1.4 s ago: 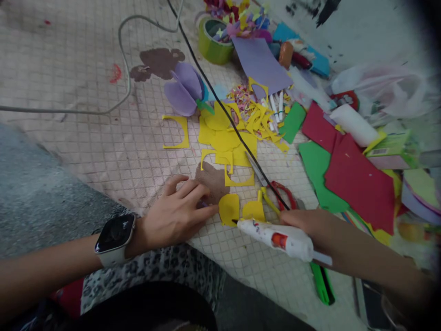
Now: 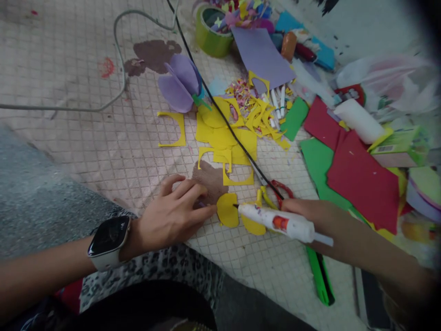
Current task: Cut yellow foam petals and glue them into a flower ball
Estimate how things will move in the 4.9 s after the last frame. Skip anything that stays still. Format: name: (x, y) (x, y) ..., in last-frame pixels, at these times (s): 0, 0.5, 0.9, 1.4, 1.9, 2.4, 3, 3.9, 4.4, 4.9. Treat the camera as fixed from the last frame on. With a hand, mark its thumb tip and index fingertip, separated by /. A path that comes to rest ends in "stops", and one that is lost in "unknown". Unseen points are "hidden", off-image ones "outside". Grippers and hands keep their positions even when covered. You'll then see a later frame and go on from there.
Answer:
white hot glue gun: (283, 222) (283, 215) (274, 219) (283, 214) (272, 221) (276, 218) (276, 226) (273, 228) (276, 231) (281, 235)
left hand: (203, 211)/(215, 210) (204, 212)/(216, 210) (204, 212)/(217, 210) (203, 213)/(216, 210) (203, 212)/(217, 209) (204, 212)/(217, 209) (205, 219)/(216, 216) stops
right hand: (290, 230)/(293, 231) (290, 224)/(293, 227) (283, 223)/(288, 226) (283, 221)/(286, 222) (281, 225)/(285, 227) (278, 223)/(284, 227) (280, 227)/(284, 229) (281, 230)/(285, 230) (282, 230)/(289, 233) (286, 232)/(293, 235)

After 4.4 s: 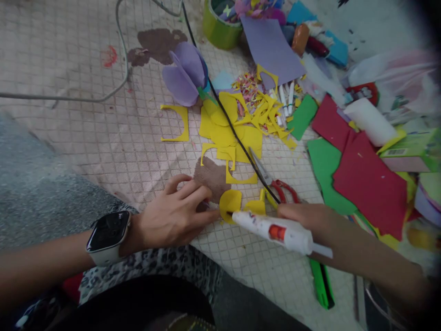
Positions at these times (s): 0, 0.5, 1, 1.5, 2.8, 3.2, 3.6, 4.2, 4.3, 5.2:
white hot glue gun: (279, 232) (284, 237) (291, 231) (330, 150) (302, 147) stops
yellow foam petal: (255, 210) (255, 210) (255, 210) (255, 210) (237, 205) (237, 200) (238, 198) (238, 197) (238, 197) (243, 197)
left hand: (208, 217)/(218, 215) (206, 217)/(219, 215) (206, 217)/(217, 214) (208, 219)/(216, 215) (208, 214)/(214, 214) (207, 213)/(219, 213) (209, 211)/(221, 213) (209, 213)/(224, 211) (210, 214)/(223, 211) (216, 207)/(225, 211)
right hand: (285, 231)/(292, 234) (289, 234)/(296, 237) (294, 230)/(300, 234) (307, 161)/(304, 179) (243, 207)/(238, 212) (242, 205)/(238, 210) (243, 206)/(240, 211) (242, 207)/(241, 211) (243, 207)/(241, 211) (250, 207)/(246, 211)

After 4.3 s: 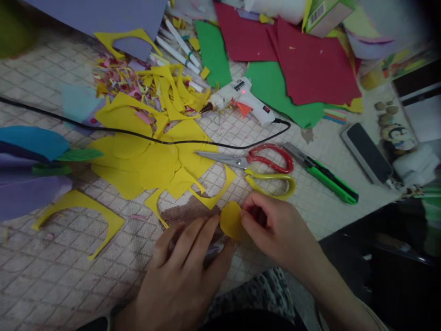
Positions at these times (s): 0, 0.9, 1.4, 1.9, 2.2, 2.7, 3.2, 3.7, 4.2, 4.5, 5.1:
glued stack of yellow foam petals: (232, 220) (232, 220) (232, 220) (232, 220) (232, 220) (232, 220) (232, 220) (232, 220) (232, 220) (229, 217) (245, 184)
left hand: (225, 260)/(234, 241) (225, 255)/(235, 239) (224, 257)/(237, 241) (222, 254)/(234, 241) (227, 261)/(238, 242) (237, 257)/(242, 226) (241, 255)/(256, 228) (232, 267)/(239, 224) (233, 270)/(244, 226) (231, 228)/(244, 209) unknown
right hand: (245, 213)/(247, 222) (252, 213)/(252, 222) (246, 216)/(245, 221) (246, 217)/(247, 221) (244, 216)/(247, 221) (256, 234)/(257, 235) (267, 252)/(252, 227) (274, 252)/(248, 226) (262, 255)/(251, 229) (246, 226)/(251, 220) unknown

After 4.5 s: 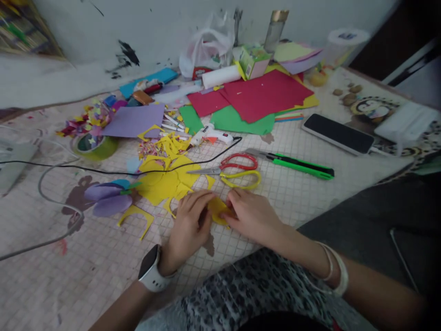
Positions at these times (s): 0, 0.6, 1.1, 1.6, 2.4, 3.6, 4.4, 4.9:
glued stack of yellow foam petals: (218, 210) (194, 176) (193, 174) (198, 170) (200, 166) (192, 160) stops
left hand: (209, 210)/(216, 197) (176, 157)/(182, 171) (178, 162)/(179, 175) (181, 162)/(180, 179) (202, 173)/(203, 182) (188, 174)/(173, 167) (172, 170)/(171, 160) (176, 178)/(171, 164)
right hand: (226, 211)/(230, 207) (187, 167)/(197, 172) (191, 171)/(203, 177) (194, 165)/(205, 171) (188, 153)/(201, 163) (191, 155)/(194, 156) (200, 148)/(200, 149) (194, 150)/(190, 148)

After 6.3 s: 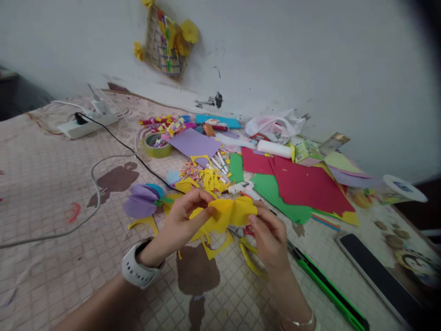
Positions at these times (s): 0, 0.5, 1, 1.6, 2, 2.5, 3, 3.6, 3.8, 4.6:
glued stack of yellow foam petals: (231, 213) (233, 208) (232, 210) (232, 223) (218, 224) (219, 227) (213, 219) (241, 227) (195, 269) (181, 271)
left hand: (216, 207)/(213, 208) (216, 211)/(216, 212) (217, 218)/(219, 205) (223, 217)/(217, 221) (223, 221)/(223, 219) (221, 212)/(217, 221) (223, 212)/(216, 218) (173, 237)/(182, 262) (196, 301)/(194, 296) (169, 283)/(169, 266)
right hand: (250, 216)/(245, 211) (251, 227)/(246, 210) (247, 235)/(240, 214) (246, 223)/(245, 212) (229, 226)/(231, 231) (227, 223)/(232, 234) (224, 223)/(233, 234) (250, 251)/(258, 266) (206, 296)/(216, 314) (192, 219)/(191, 217)

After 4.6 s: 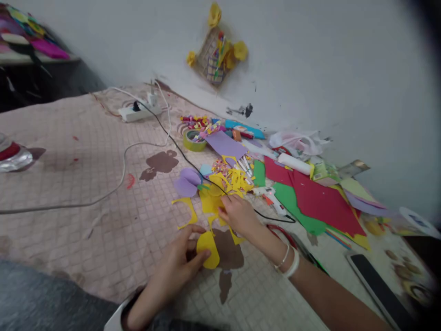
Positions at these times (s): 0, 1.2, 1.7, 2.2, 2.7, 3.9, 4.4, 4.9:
glued stack of yellow foam petals: (208, 250) (204, 255) (204, 255) (204, 255) hidden (207, 262) (227, 278) (228, 279)
yellow foam petal: hidden (230, 287) (210, 325) (208, 266) (207, 257) (231, 258) (250, 275) (255, 278)
left hand: (213, 251)/(208, 239) (230, 282)/(227, 262) (216, 300)/(216, 273) (206, 256)/(203, 245) (206, 251)/(204, 240) (213, 279)/(219, 246) (232, 296)/(237, 259) (231, 296)/(239, 258)
right hand: (222, 208)/(221, 207) (239, 314)/(243, 289) (222, 311)/(220, 311) (218, 274)/(216, 280) (219, 264)/(219, 270) (236, 262)/(240, 280) (256, 284)/(260, 304) (270, 257)/(276, 273)

